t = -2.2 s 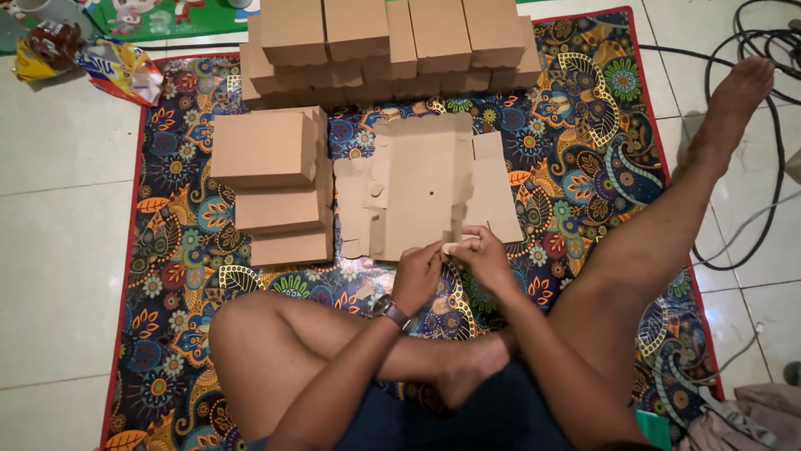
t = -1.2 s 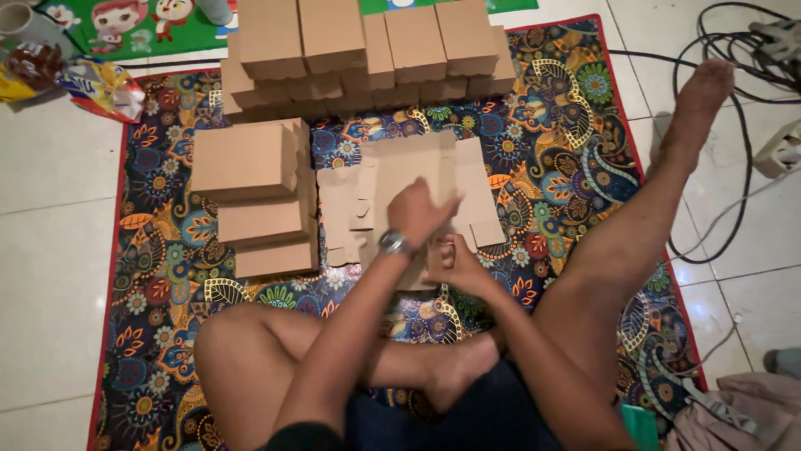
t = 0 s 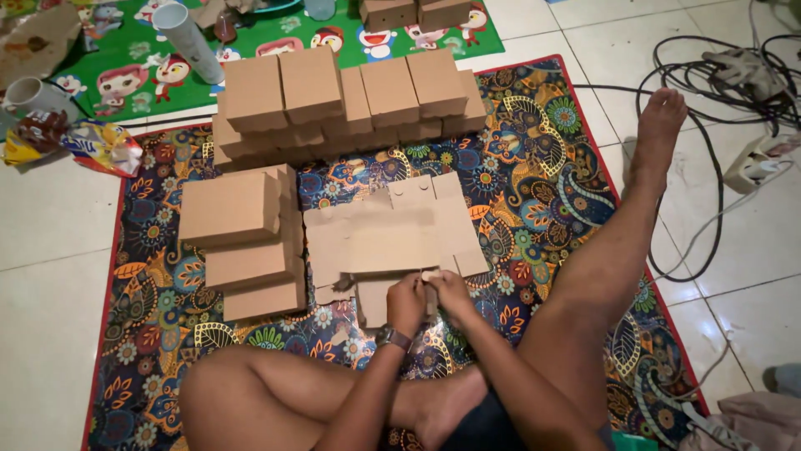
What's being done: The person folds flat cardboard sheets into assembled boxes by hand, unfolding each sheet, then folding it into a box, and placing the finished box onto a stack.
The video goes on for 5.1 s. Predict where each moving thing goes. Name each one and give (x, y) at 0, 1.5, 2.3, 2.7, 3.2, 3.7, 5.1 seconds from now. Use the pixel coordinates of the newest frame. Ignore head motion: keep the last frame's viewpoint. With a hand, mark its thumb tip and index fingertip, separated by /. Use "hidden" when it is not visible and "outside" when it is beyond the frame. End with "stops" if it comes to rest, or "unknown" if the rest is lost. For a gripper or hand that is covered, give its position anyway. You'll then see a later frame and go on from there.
brown cardboard box blank with scalloped lid: (390, 261) (391, 265) (404, 264) (403, 262) (431, 273) (419, 275) (420, 289)
left hand: (422, 285)/(427, 280) (425, 291)/(431, 274) (379, 284)/(344, 253) (388, 286)/(344, 264) (414, 310)/(404, 273) (394, 297)/(393, 269) (390, 284)/(397, 267)
right hand: (428, 278)/(426, 283) (417, 279)/(425, 276) (437, 276)/(445, 268) (437, 274)/(454, 269) (437, 265)/(441, 270) (425, 273)/(426, 269) (419, 278)/(422, 284)

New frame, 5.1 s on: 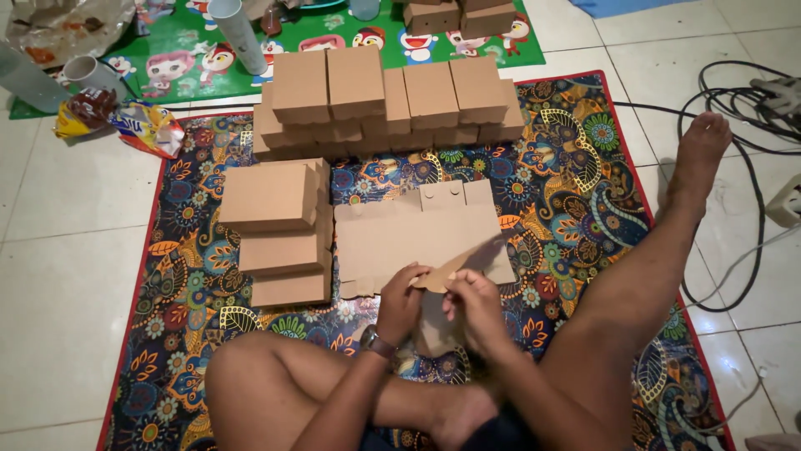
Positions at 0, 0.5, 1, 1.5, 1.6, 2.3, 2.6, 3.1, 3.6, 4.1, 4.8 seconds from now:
brown cardboard box blank with scalloped lid: (451, 291) (453, 295) (450, 285) (453, 287) (452, 287) (454, 288) (456, 286) (457, 290) (427, 275) (394, 274) (395, 271)
left hand: (419, 283)/(428, 267) (426, 279)/(429, 274) (424, 276)/(425, 270) (425, 278)/(428, 274) (426, 278)/(429, 273) (430, 278)/(432, 272) (443, 288)/(435, 272) (437, 284)/(431, 266) (385, 253)/(380, 236) (433, 282)/(428, 291) (430, 285)/(435, 278)
right hand: (450, 279)/(453, 286) (460, 275)/(457, 275) (432, 279)/(436, 277) (432, 286)/(435, 285) (433, 282)/(435, 281) (437, 286)/(438, 286) (438, 283)/(442, 281) (444, 290)/(448, 280) (480, 258)/(477, 247) (447, 274)/(440, 269) (444, 281)/(439, 275)

